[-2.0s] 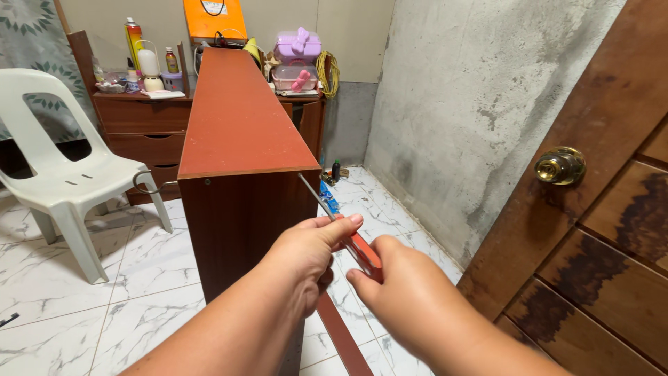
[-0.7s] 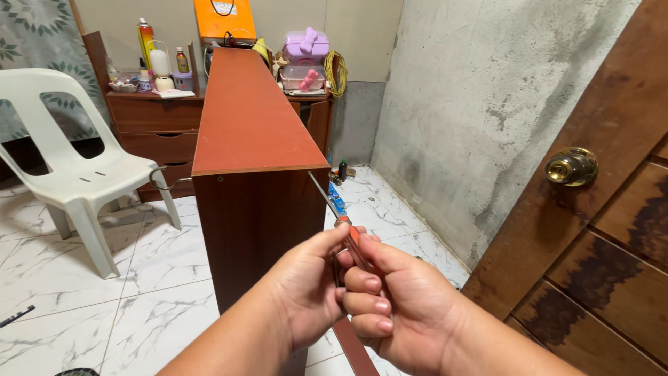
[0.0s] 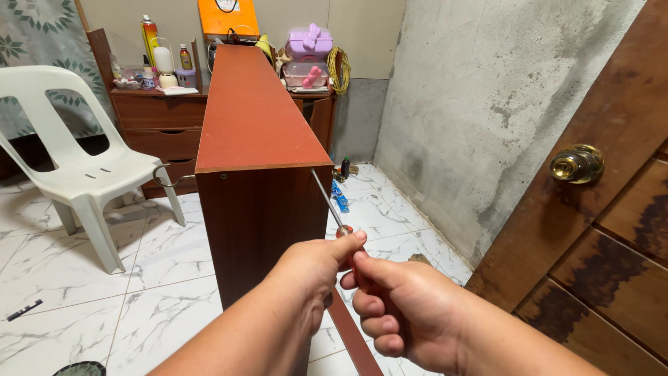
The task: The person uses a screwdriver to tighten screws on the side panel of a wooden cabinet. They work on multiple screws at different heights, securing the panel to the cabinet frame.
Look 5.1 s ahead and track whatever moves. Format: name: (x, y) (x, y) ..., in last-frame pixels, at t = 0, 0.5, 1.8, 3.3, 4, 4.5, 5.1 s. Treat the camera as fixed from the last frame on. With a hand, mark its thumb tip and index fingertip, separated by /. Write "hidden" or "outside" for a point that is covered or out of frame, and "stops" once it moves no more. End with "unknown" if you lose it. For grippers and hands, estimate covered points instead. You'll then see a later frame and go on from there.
red-handled screwdriver: (345, 232) (338, 222) (353, 284) outside outside outside outside
small metal screw: hidden hidden (320, 322) hidden hidden (226, 338) hidden
left hand: (359, 231)/(354, 260) (355, 215)/(346, 252) (316, 302)/(319, 305) (188, 338)/(204, 337) (223, 325)/(217, 340) (227, 322)/(233, 315) (234, 307)/(237, 318)
right hand: (361, 256)/(358, 284) (355, 237)/(352, 270) (361, 308)/(355, 324) outside outside outside outside

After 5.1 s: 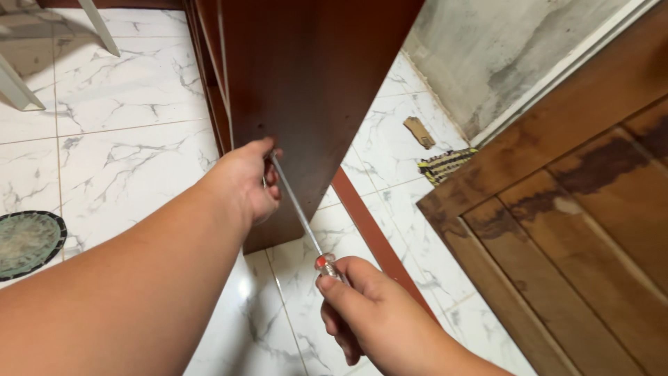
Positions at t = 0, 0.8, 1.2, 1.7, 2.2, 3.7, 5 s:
red-handled screwdriver: (325, 262) (330, 249) (334, 247) (338, 233) (335, 241) (331, 228) (329, 232)
small metal screw: hidden hidden (300, 136) (303, 128) (303, 127) (287, 183) (280, 183)
left hand: (269, 140)/(275, 152) (298, 137)/(301, 154) (298, 127)/(299, 142) (293, 119)/(297, 136) (293, 122)/(297, 139) (289, 137)/(294, 145) (285, 96)/(281, 125)
right hand: (325, 283)/(321, 300) (329, 261)/(324, 267) (332, 255)/(331, 275) (339, 237)/(336, 256) (336, 246)/(331, 258) (329, 234)/(329, 242) (325, 239)/(328, 244)

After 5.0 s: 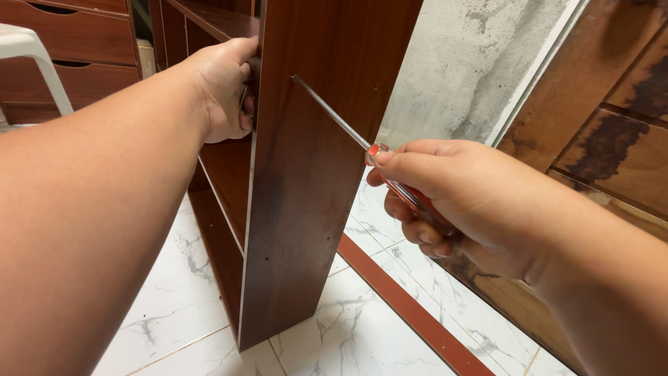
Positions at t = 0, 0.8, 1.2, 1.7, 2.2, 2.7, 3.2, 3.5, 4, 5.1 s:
red-handled screwdriver: (376, 154) (340, 71) (337, 76) (339, 82) (337, 88) (331, 84) (331, 79) (332, 85) (320, 77) (342, 90)
small metal screw: (293, 77) (296, 80) hidden hidden hidden (294, 91) (296, 89) (297, 87) hidden (300, 84)
left hand: (272, 27)/(269, 69) (251, 41)/(276, 69) (256, 39)/(273, 67) (258, 36)/(278, 78) (255, 43)/(283, 68) (260, 51)/(276, 84) (267, 55)/(291, 83) (261, 42)/(284, 76) (262, 47)/(283, 80) (268, 50)/(283, 73)
right hand: (376, 157)/(374, 189) (300, 65)/(311, 76) (299, 75)/(315, 77) (306, 79)/(318, 82) (299, 86)/(307, 87) (300, 89)/(309, 86) (299, 90)/(306, 85) (303, 93)/(307, 82) (301, 91)/(299, 79) (308, 83)/(310, 78)

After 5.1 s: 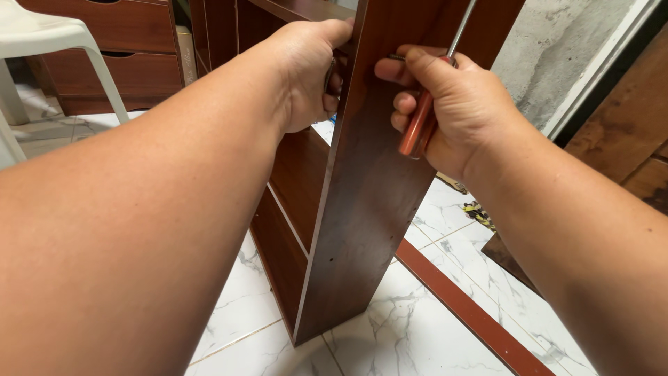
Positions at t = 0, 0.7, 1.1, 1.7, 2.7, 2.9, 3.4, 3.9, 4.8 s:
red-handled screwdriver: (448, 62) (442, 58) (414, 61) (439, 45) (434, 50) (430, 48) (433, 50) (486, 168) (505, 162)
left hand: (356, 17)/(371, 44) (351, 15)/(371, 42) (350, 18)/(371, 44) (351, 9)/(357, 47) (338, 53)/(334, 68) (362, 65)/(390, 78) (377, 45)/(386, 65) (371, 45)/(384, 61) (364, 53)/(380, 67)
right hand: (410, 54)/(405, 50) (403, 48)/(398, 52) (385, 60)/(393, 62) (400, 42)/(404, 49) (394, 41)/(394, 52) (394, 39)/(391, 55) (397, 35)/(398, 55) (486, 163)/(460, 176) (508, 147)/(461, 170)

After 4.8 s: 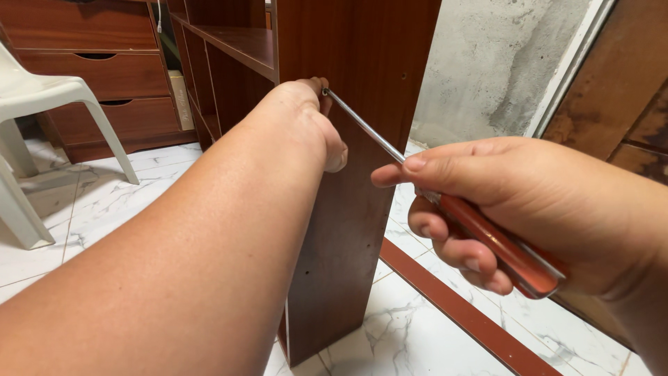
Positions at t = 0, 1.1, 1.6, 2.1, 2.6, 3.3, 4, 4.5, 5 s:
red-handled screwdriver: (420, 175) (426, 148) (426, 142) (430, 154) (424, 210) (420, 182) (417, 176) (412, 181) (423, 170)
small metal screw: (325, 92) (317, 82) (304, 82) (310, 93) (310, 93) (320, 92) (318, 82) (316, 86) (320, 88)
left hand: (309, 88)/(321, 100) (332, 83)/(356, 82) (320, 81)/(346, 85) (333, 98)/(353, 97) (340, 106)/(371, 105) (336, 91)/(365, 95) (350, 104)/(384, 107) (347, 108)/(377, 107) (344, 97)/(379, 104)
right hand: (413, 163)/(389, 185) (451, 130)/(402, 142) (509, 176)/(509, 198) (469, 194)/(491, 165) (465, 191)/(408, 229) (471, 208)/(450, 266) (440, 194)/(428, 216) (456, 179)/(431, 214) (465, 166)/(442, 198)

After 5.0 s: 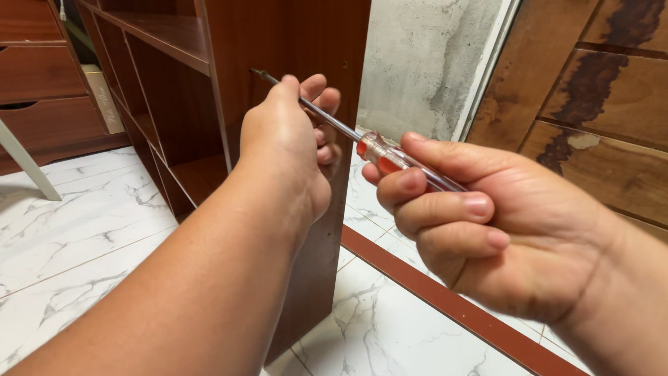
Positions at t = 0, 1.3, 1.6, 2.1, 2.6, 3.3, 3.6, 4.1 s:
small metal screw: hidden (321, 125) (324, 129) (329, 136) hidden hidden hidden hidden
left hand: (284, 79)/(320, 85) (321, 86)/(339, 78) (321, 100)/(340, 94) (330, 90)/(349, 78) (320, 136)/(322, 123) (292, 153)/(287, 136) (314, 113)/(358, 117) (310, 94)/(348, 103)
right hand: (405, 136)/(388, 168) (406, 137)/(396, 165) (403, 136)/(396, 159) (421, 124)/(408, 157) (406, 138)/(401, 171) (410, 133)/(400, 153) (409, 135)/(395, 155) (398, 153)/(386, 166)

